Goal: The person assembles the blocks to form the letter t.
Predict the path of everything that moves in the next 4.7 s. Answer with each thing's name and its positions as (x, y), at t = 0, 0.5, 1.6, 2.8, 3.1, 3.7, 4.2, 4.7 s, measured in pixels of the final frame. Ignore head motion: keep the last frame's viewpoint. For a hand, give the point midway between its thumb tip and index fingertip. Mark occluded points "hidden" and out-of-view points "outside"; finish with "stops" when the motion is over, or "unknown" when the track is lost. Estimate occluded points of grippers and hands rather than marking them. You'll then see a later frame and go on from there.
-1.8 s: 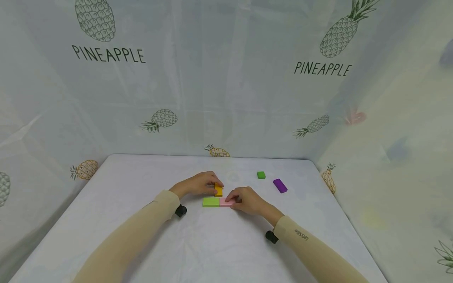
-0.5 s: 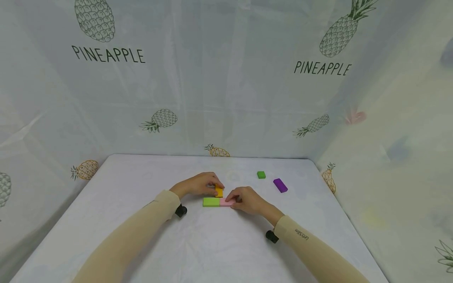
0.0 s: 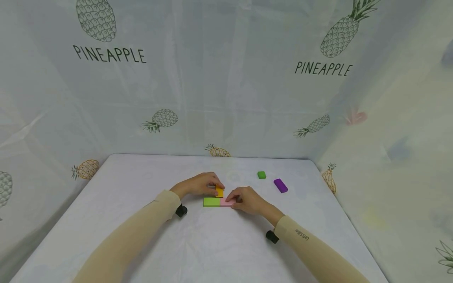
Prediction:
left hand: (221, 194) (221, 195) (221, 195) (217, 183) (205, 177) (173, 180) (161, 196) (161, 203)

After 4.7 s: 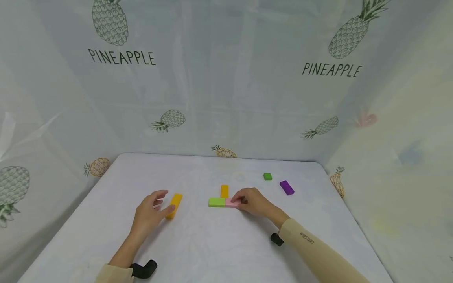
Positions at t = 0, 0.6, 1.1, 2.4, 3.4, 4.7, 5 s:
long yellow block: (174, 206) (174, 206) (174, 206) (172, 206) (175, 206) (191, 212) (196, 213)
left hand: (168, 201) (171, 205) (173, 207) (169, 215) (174, 214) (193, 220) (198, 222)

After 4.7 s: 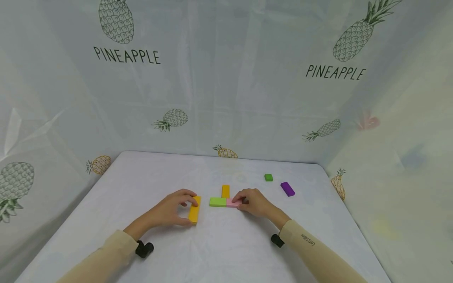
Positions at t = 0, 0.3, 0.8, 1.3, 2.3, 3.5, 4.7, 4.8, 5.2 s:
long yellow block: (195, 211) (199, 212) (207, 214) (215, 215) (224, 221) stops
left hand: (195, 219) (199, 222) (207, 224) (216, 224) (225, 231) stops

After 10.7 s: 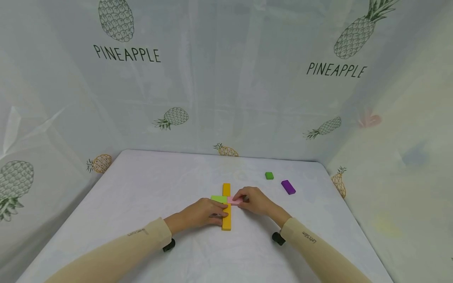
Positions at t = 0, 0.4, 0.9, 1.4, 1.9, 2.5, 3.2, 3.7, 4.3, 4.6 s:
right hand: (236, 206) (236, 206) (236, 207) (247, 198) (271, 179) stops

